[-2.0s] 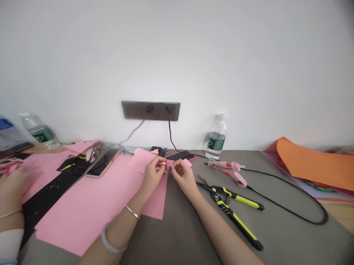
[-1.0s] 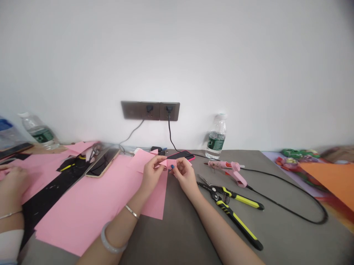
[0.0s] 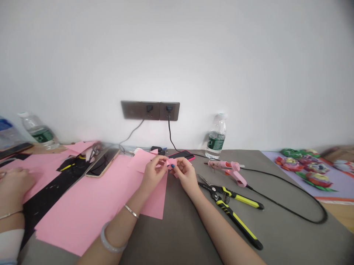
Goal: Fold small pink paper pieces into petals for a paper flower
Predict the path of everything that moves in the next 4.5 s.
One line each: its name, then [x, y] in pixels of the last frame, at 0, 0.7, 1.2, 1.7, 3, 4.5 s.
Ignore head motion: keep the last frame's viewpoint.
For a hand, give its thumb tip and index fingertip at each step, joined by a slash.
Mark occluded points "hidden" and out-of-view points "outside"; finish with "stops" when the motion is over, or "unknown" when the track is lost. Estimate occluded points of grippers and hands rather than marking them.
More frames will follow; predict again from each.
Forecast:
left hand: [168, 164]/[169, 161] [168, 167]/[168, 166] [167, 161]/[165, 161] [167, 161]/[165, 163] [172, 169]/[169, 162] [170, 174]/[171, 165]
right hand: [173, 164]/[173, 163] [173, 164]/[173, 160] [172, 165]/[172, 159] [171, 167]/[168, 162] [172, 168]/[173, 169] [171, 171]/[165, 165]

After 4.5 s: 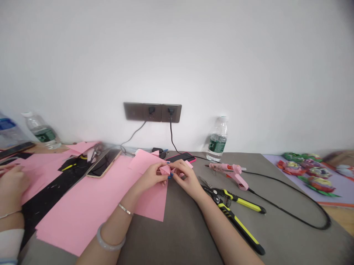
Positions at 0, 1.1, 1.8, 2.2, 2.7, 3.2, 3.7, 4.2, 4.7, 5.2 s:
small folded pink paper piece: [165, 170] [168, 165] [170, 164] [171, 165] [172, 165] [171, 166] [171, 166] [172, 166] [170, 163] [170, 163]
left hand: [171, 175]/[172, 167] [173, 168]/[173, 167] [171, 167]/[170, 162] [169, 164]/[168, 161] [168, 168]/[168, 166] [170, 166]/[167, 163] [172, 166]/[171, 165] [173, 166]/[171, 166] [169, 163]/[166, 159] [169, 163]/[167, 164]
right hand: [172, 172]/[167, 166] [174, 167]/[177, 170] [174, 166]/[176, 170] [174, 166]/[175, 169] [174, 165]/[174, 169] [174, 165]/[174, 169] [172, 166]/[173, 169] [174, 166]/[174, 171] [173, 166]/[174, 169] [173, 165]/[176, 170]

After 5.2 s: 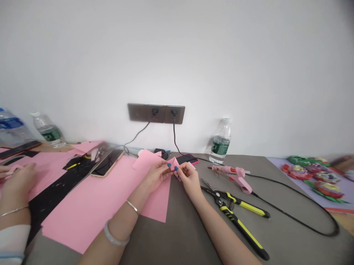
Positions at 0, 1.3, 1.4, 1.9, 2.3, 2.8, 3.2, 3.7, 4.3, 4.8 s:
small folded pink paper piece: [173, 164] [174, 166] [174, 165] [155, 154] [133, 150] [130, 151] [131, 151] [156, 154] [174, 168] [175, 169]
left hand: [172, 164]/[170, 165] [173, 165]/[175, 162] [173, 165]/[174, 161] [155, 155]/[153, 153] [134, 153]/[132, 151] [131, 154]/[130, 148] [133, 155]/[131, 149] [156, 157]/[153, 153] [176, 170]/[173, 170] [176, 169]/[172, 168]
right hand: [176, 167]/[179, 172] [175, 170]/[176, 170] [176, 170]/[176, 169] [177, 169]/[175, 169] [184, 165]/[181, 164] [186, 164]/[182, 163] [185, 165]/[182, 163] [180, 168]/[178, 165] [176, 169]/[177, 169] [179, 168]/[179, 170]

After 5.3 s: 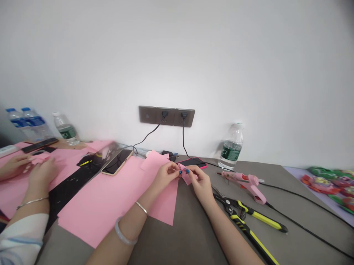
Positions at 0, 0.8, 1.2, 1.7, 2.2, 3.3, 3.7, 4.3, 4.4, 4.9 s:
left hand: [183, 171]/[179, 172] [184, 169]/[181, 174] [183, 167]/[182, 168] [182, 168]/[184, 167] [183, 170]/[180, 168] [181, 167]/[178, 163] [183, 168]/[183, 170] [183, 170]/[181, 168] [182, 170]/[182, 166] [182, 170]/[182, 164]

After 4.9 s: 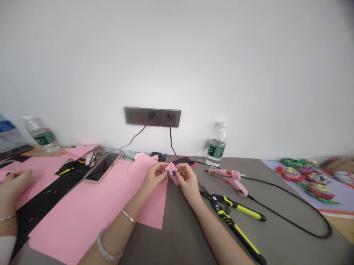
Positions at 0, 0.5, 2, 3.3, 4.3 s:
right hand: [175, 171]/[176, 169] [178, 171]/[176, 168] [175, 172]/[171, 167] [172, 175]/[171, 177] [173, 174]/[170, 175]

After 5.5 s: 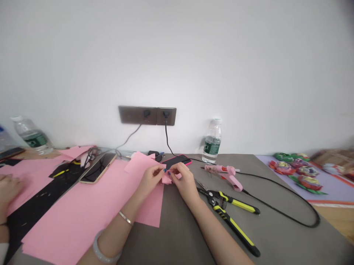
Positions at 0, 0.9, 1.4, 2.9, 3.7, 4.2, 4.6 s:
small folded pink paper piece: [166, 177] [165, 179] [164, 180] [165, 171] [164, 171] [166, 170] [167, 172]
left hand: [165, 169]/[167, 173] [164, 170]/[157, 176] [165, 173]/[162, 179] [163, 167]/[163, 167] [164, 167]/[165, 166] [164, 166]/[163, 167] [165, 169]/[164, 168]

